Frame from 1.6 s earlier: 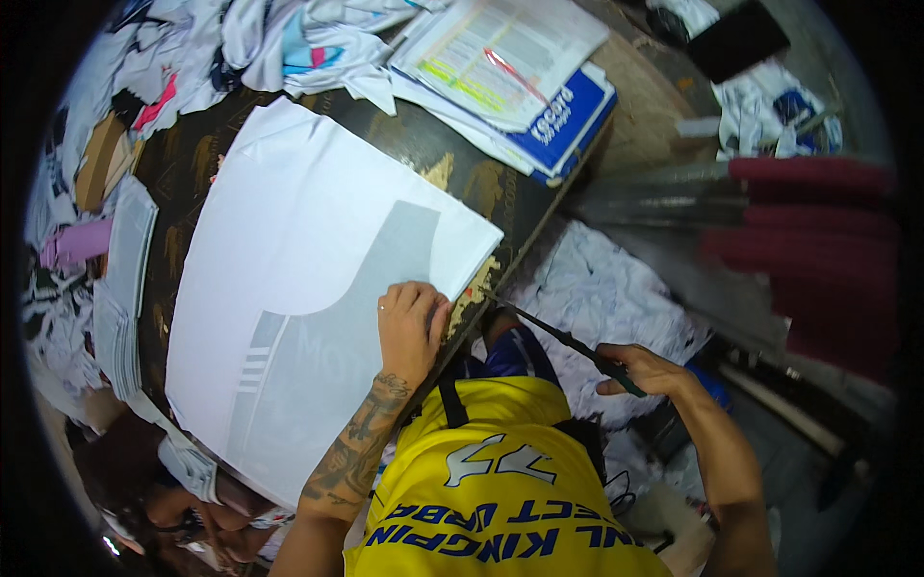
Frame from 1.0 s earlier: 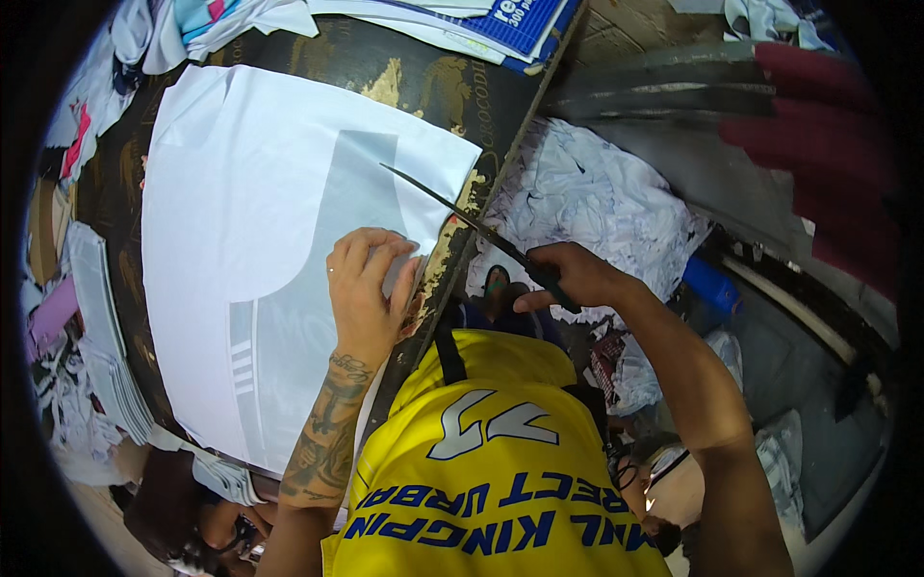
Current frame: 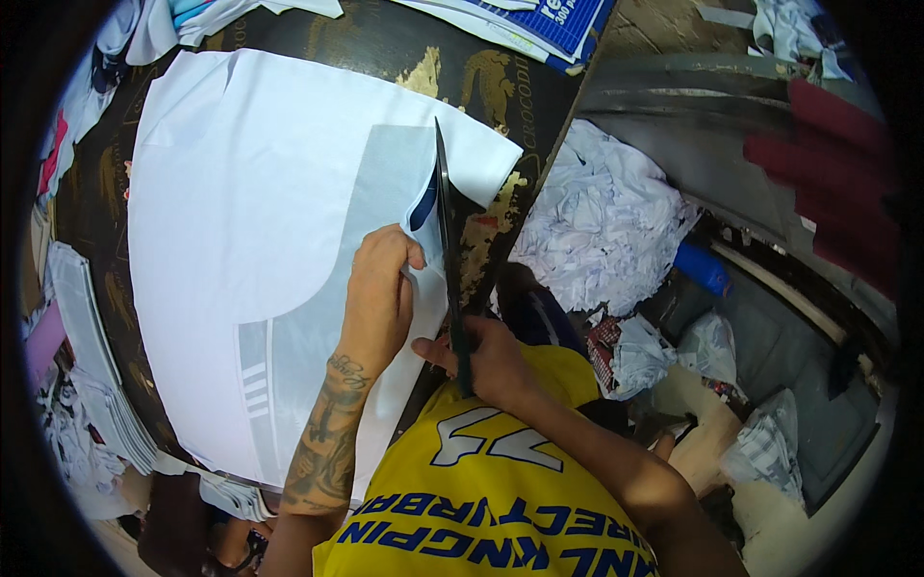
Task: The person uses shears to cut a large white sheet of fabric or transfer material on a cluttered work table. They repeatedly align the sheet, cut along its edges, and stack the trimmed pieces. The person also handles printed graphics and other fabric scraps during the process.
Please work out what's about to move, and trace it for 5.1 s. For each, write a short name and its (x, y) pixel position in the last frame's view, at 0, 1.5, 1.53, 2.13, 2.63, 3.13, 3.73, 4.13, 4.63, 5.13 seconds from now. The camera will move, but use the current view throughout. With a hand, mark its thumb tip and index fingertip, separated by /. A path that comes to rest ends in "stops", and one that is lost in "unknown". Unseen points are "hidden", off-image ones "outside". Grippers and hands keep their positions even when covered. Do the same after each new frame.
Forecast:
large green-handled shears: (452, 267) (511, 144) (512, 146) (515, 111) (427, 46) (421, 40) (402, 82) (405, 149) (405, 238) (358, 286)
grey striped jersey panel: (315, 335) (353, 357) (354, 357) (336, 365) (351, 348) (361, 341) (368, 338) (352, 347) (339, 378) (342, 382)
left hand: (395, 280)/(414, 263) (457, 236)/(441, 200) (457, 235)/(441, 200) (433, 201)/(408, 171) (497, 153)/(446, 142) (498, 151)/(445, 141) (498, 148)/(446, 137) (499, 162)/(462, 149) (470, 332)/(457, 318) (476, 335)/(473, 314)
right hand: (416, 343)/(446, 349) (580, 207)/(582, 177) (580, 208)/(586, 181) (601, 162)/(632, 146) outside (514, 0)/outside (489, 52)/outside (504, 136)/(484, 69) (490, 286)/(512, 217) (410, 353)/(441, 305)

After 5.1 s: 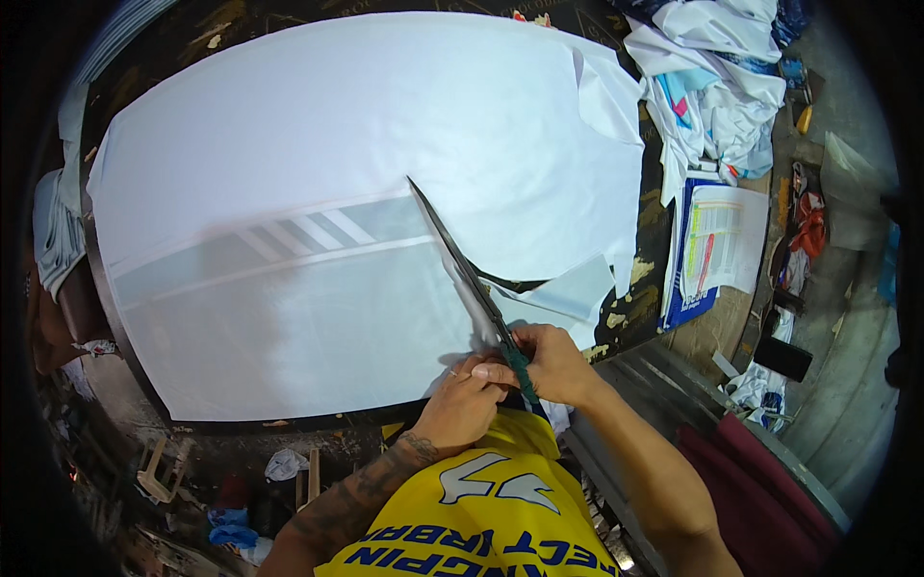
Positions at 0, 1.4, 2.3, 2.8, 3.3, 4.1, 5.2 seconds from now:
large green-handled shears: (481, 296) (452, 179) (323, 187) (250, 207) (187, 228) (585, 379) (455, 406)
grey striped jersey panel: (318, 317) (304, 315) (288, 308) (287, 303) (299, 293) (295, 300) (375, 277)
large white fabric offcut: (390, 115) (390, 115) (390, 115) (390, 115) (390, 115) (643, 144) hidden
left hand: (491, 402)/(502, 388) (451, 287)/(434, 244) (475, 290)/(455, 245) (475, 296)/(463, 253) (474, 285)/(469, 247) (630, 240)/(629, 200) (493, 350)/(494, 341)
right hand: (484, 377)/(506, 365) (517, 234)/(552, 185) (375, 243)/(417, 183) (288, 262)/(323, 193) (212, 275)/(236, 209) (558, 412)/(567, 430) (414, 457)/(418, 442)

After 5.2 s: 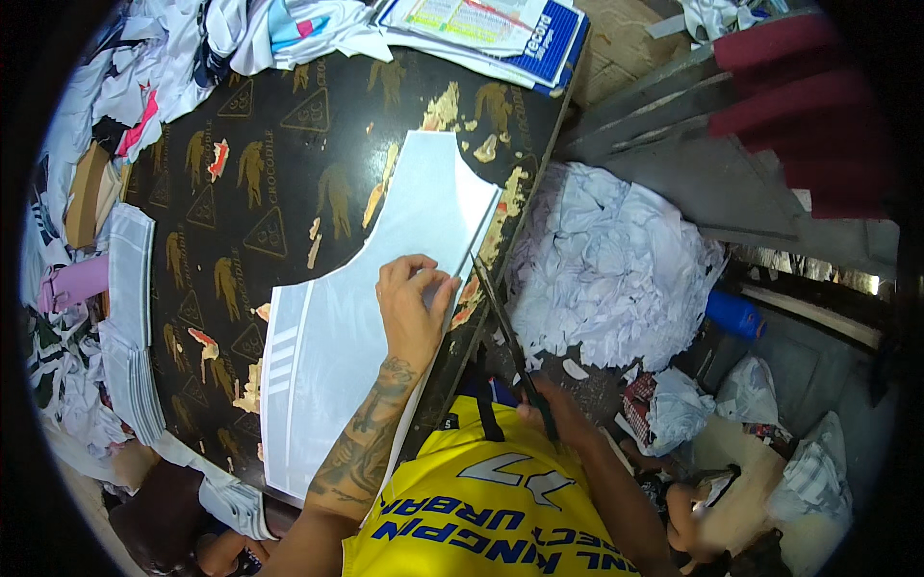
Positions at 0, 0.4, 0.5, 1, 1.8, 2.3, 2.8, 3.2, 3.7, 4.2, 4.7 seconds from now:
large green-handled shears: (510, 339) (486, 306) (487, 307) (473, 298) (465, 265) (560, 151) (483, 115) (465, 120) (476, 113) (466, 125) (458, 129)
grey striped jersey panel: (349, 332) (345, 345) (344, 344) (353, 337) (361, 323) (354, 333) (356, 359) (337, 369) (326, 383) (329, 384) (337, 371)
small white fabric scrap: (476, 198) (476, 198) (476, 198) (476, 198) (476, 198) (476, 198) (476, 198) (476, 198) (515, 196) hidden hidden
left hand: (453, 284)/(444, 279) (417, 292)/(402, 270) (416, 295)/(399, 270) (415, 299)/(397, 272) (415, 311)/(400, 277) (483, 224)/(467, 212) (338, 432)/(314, 457) (290, 440)/(265, 465) (549, 214)/(537, 211) (451, 224)/(445, 227) (406, 412)/(393, 425)
right hand: (509, 408)/(517, 391) (472, 370)/(491, 364) (469, 372)/(487, 370) (449, 368)/(472, 379) (429, 319)/(459, 336) (563, 212)/(596, 226) (508, 156)/(526, 142) (501, 160)/(511, 148) (509, 129)/(535, 117) (501, 144)/(509, 130) (533, 129)/(537, 108)

